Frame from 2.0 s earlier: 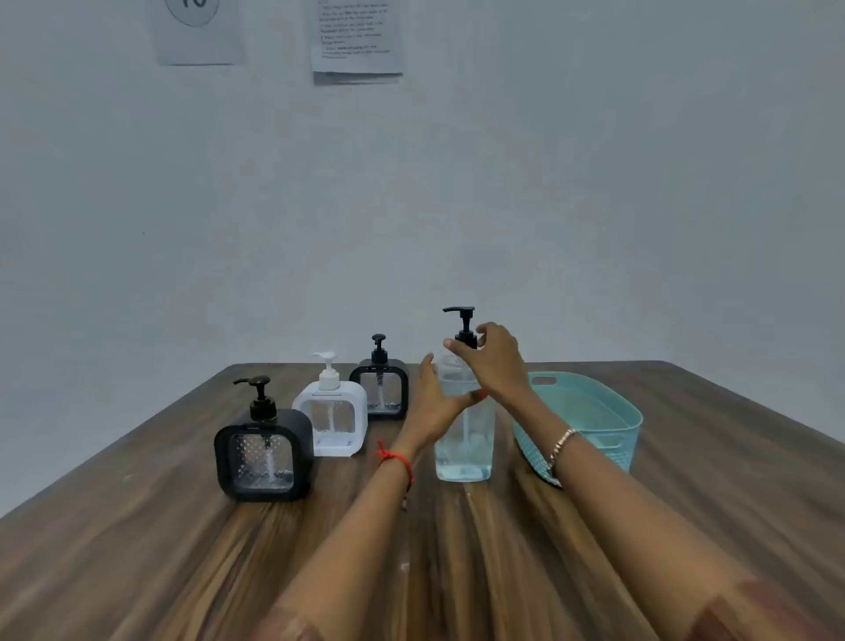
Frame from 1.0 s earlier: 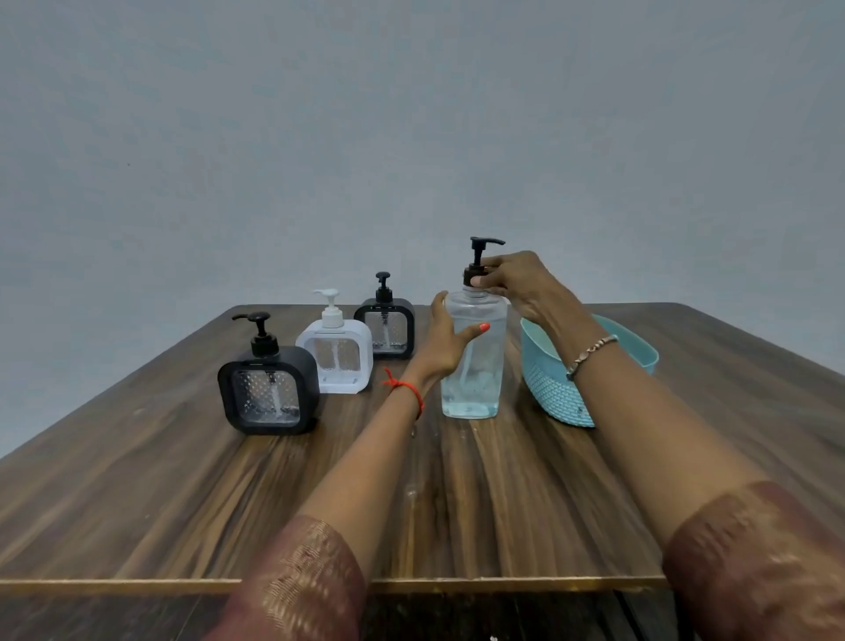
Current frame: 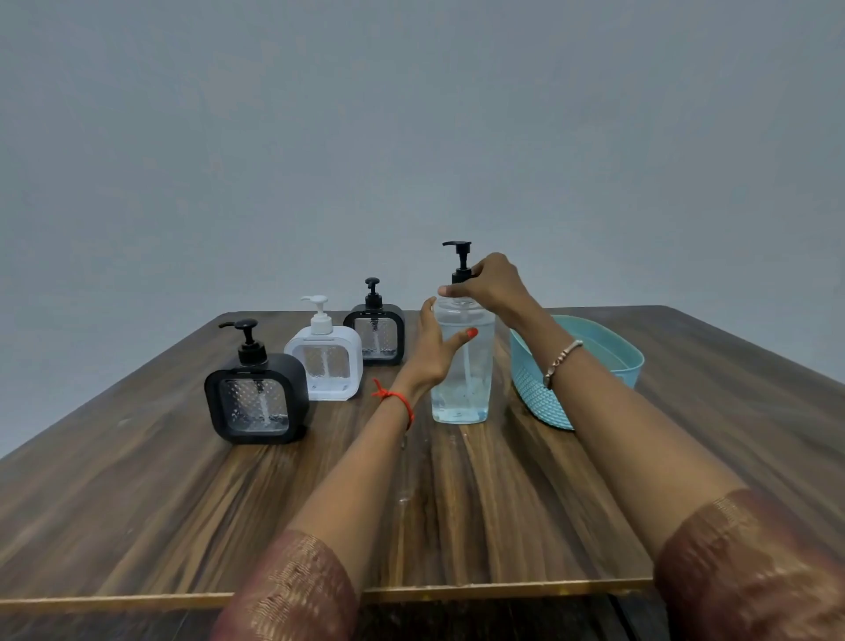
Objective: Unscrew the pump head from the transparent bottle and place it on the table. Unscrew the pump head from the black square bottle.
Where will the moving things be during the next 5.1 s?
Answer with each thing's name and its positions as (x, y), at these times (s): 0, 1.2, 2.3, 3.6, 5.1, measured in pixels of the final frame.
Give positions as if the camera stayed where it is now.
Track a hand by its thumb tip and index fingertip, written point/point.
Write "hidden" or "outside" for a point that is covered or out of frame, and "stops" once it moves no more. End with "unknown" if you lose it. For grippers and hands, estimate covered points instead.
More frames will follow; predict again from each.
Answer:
black pump head with long tube: (462, 272) (489, 203) (605, 95) (519, 460) (519, 460)
black square bottle: (257, 399) (257, 399) (257, 399) (257, 399) (359, 429)
black pump head with short tube: (251, 348) (251, 348) (251, 348) (251, 348) (351, 344)
left hand: (477, 328)/(442, 300) (479, 328)/(440, 299) (481, 326)/(440, 296) (353, 318)/(342, 291) (339, 398)/(367, 369)
right hand: (438, 292)/(463, 288) (473, 215)/(475, 209) (556, 123)/(572, 112) (413, 352)/(396, 346) (345, 368)/(326, 356)

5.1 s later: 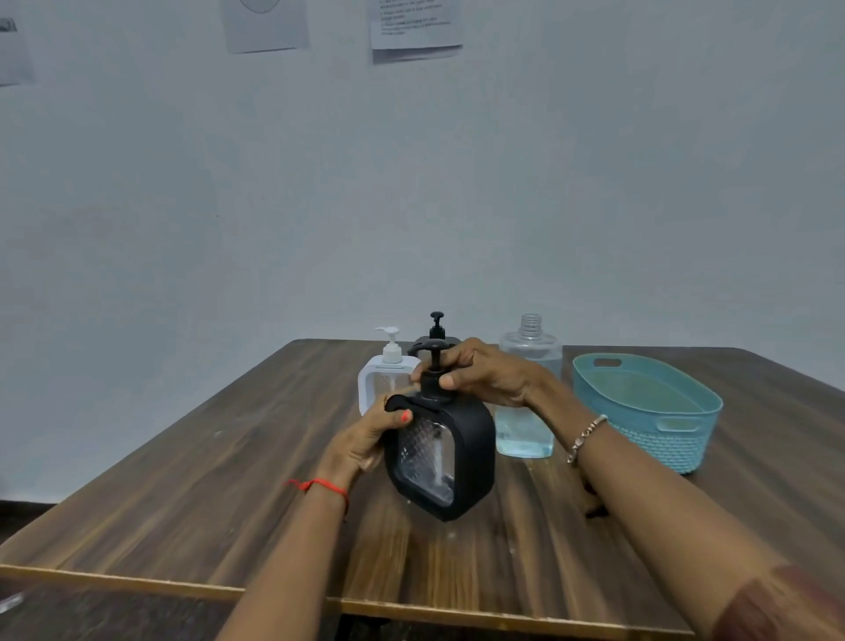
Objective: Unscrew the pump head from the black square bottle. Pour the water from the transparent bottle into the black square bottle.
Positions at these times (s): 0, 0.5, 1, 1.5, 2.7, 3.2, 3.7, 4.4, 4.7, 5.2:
tall transparent bottle: (528, 393) (528, 393) (528, 393) (528, 393) (528, 393) (527, 394) (527, 402) (551, 365) stops
black square bottle: (440, 453) (443, 410) (443, 425) (450, 424) (432, 400) (437, 393) (439, 389) (450, 383) stops
black pump head with short tube: (434, 374) (448, 349) (456, 358) (458, 358) (499, 498) stops
left hand: (425, 422)/(445, 398) (443, 392)/(434, 371) (444, 400)/(439, 380) (448, 400)/(441, 383) (430, 374)/(415, 374) (438, 375)/(423, 371) (445, 374)/(420, 363) (464, 363)/(427, 349) (471, 366)/(430, 349) (469, 371)/(427, 353)
right hand: (430, 395)/(409, 384) (430, 360)/(449, 368) (431, 372)/(444, 369) (440, 371)/(452, 367) (527, 483)/(480, 451) (517, 379)/(546, 338) (502, 374)/(537, 344) (511, 373)/(534, 314) (508, 376)/(524, 311) (507, 380)/(511, 314)

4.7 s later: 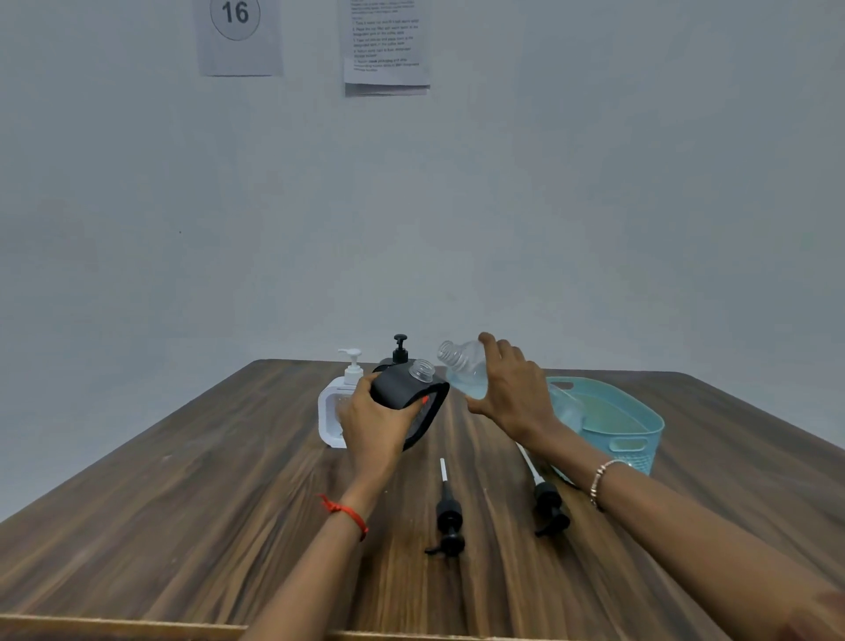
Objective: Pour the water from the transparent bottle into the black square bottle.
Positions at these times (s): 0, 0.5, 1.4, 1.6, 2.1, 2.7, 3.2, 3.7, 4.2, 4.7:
black square bottle: (411, 406) (406, 409) (406, 415) (406, 416) (410, 420) (412, 424) (410, 427) (409, 431) (406, 435) (404, 438)
left hand: (426, 388)/(388, 371) (425, 392)/(385, 374) (423, 396)/(384, 380) (424, 398)/(385, 381) (428, 399)/(389, 382) (430, 403)/(389, 385) (427, 407)/(385, 386) (425, 412)/(386, 392) (423, 416)/(383, 395) (420, 420)/(381, 399)
right hand: (463, 398)/(479, 336) (462, 401)/(467, 338) (472, 403)/(462, 344) (471, 403)/(463, 345) (480, 411)/(469, 352) (488, 430)/(475, 365) (488, 433)/(474, 366) (480, 410)/(465, 352) (479, 413)/(461, 357) (477, 414)/(458, 357)

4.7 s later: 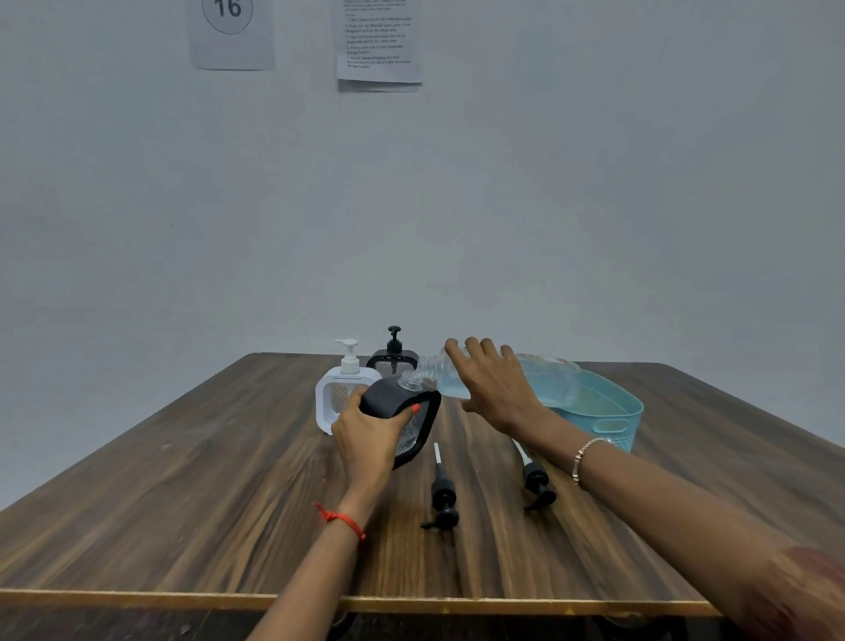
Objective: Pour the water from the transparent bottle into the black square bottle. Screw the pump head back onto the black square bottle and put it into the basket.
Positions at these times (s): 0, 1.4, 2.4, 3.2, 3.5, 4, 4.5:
tall transparent bottle: (503, 375) (503, 374) (470, 395) (480, 410) stops
black square bottle: (401, 420) (399, 424) (390, 419) (387, 416) (388, 415) (410, 413) (432, 406)
black pump head with short tube: (444, 494) (444, 494) (444, 494) (444, 494) (447, 497) (476, 273) (435, 333)
left hand: (417, 403)/(379, 384) (415, 406)/(377, 386) (400, 400)/(371, 387) (389, 398)/(369, 384) (388, 396)/(370, 382) (409, 395)/(393, 378) (429, 383)/(414, 368)
right hand: (469, 398)/(452, 344) (468, 397)/(448, 343) (442, 377)/(469, 337) (462, 396)/(443, 368) (455, 487)/(428, 490) (462, 269)/(464, 266) (412, 346)/(423, 339)

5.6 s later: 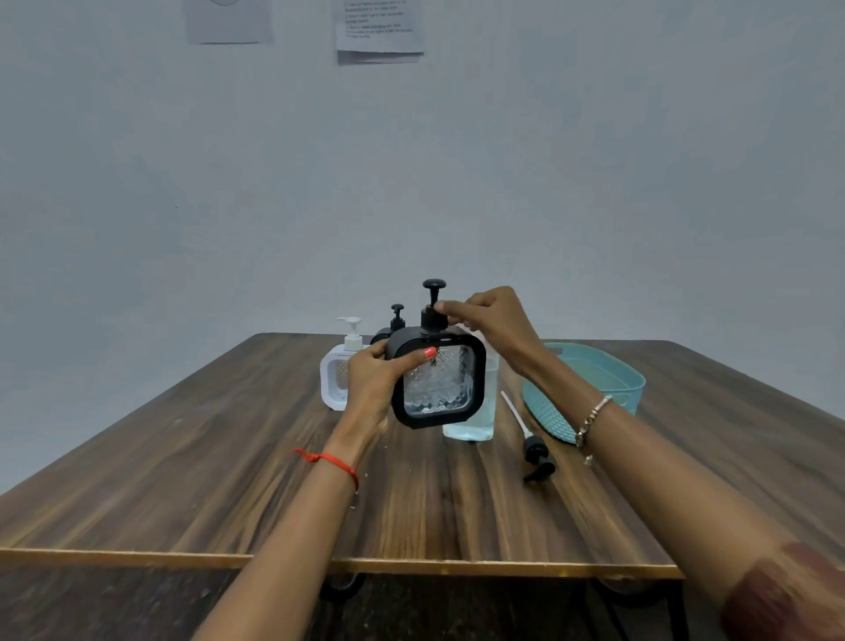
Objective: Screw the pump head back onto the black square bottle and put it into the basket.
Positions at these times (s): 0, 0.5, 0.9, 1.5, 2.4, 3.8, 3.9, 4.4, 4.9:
black square bottle: (437, 378) (443, 371) (443, 371) (443, 369) (553, 339) (593, 380) (591, 380) (590, 380) (577, 377)
black pump head with short tube: (434, 313) (444, 303) (442, 305) (444, 304) (557, 280) (598, 356) (595, 356) (590, 356) (584, 355)
left hand: (433, 354)/(419, 341) (439, 346)/(427, 335) (437, 349)/(428, 337) (439, 347)/(428, 333) (549, 319)/(533, 302) (603, 372)/(593, 365) (598, 373)/(583, 364) (590, 366)/(575, 377) (564, 326)/(552, 311)
right hand: (436, 305)/(466, 336) (420, 316)/(450, 320) (428, 317)/(438, 325) (434, 317)/(431, 314) (563, 320)/(554, 283) (600, 387)/(592, 355) (598, 387)/(594, 357) (597, 375)/(586, 356) (571, 306)/(573, 292)

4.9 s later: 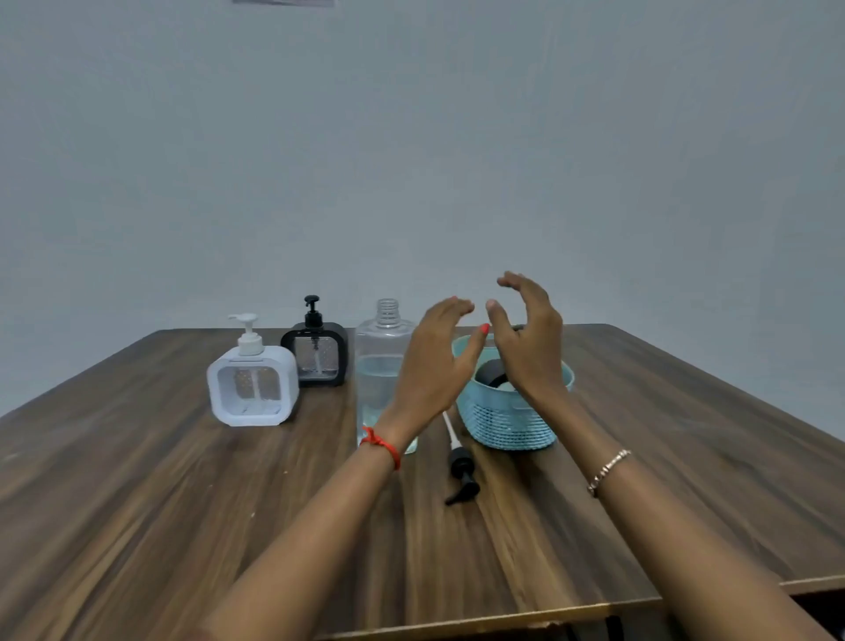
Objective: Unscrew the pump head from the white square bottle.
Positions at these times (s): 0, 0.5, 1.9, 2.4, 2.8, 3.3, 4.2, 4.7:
white square bottle: (252, 386) (252, 386) (263, 391) (272, 374) (266, 373) (272, 375) (238, 390) (266, 379)
white pump head: (250, 340) (250, 340) (258, 319) (260, 301) (250, 299) (249, 299) (307, 479) (308, 479)
left hand: (484, 323)/(473, 304) (254, 323)/(216, 298) (259, 375)/(261, 354) (267, 352)/(257, 335) (262, 351)/(248, 337) (265, 353)/(252, 338) (235, 367)/(215, 363) (254, 360)/(239, 351)
right hand: (493, 299)/(496, 282) (276, 316)/(283, 281) (256, 330)/(247, 313) (271, 313)/(285, 279) (246, 305)/(266, 289) (255, 304)/(265, 281) (325, 480)/(300, 463) (384, 364)/(371, 343)

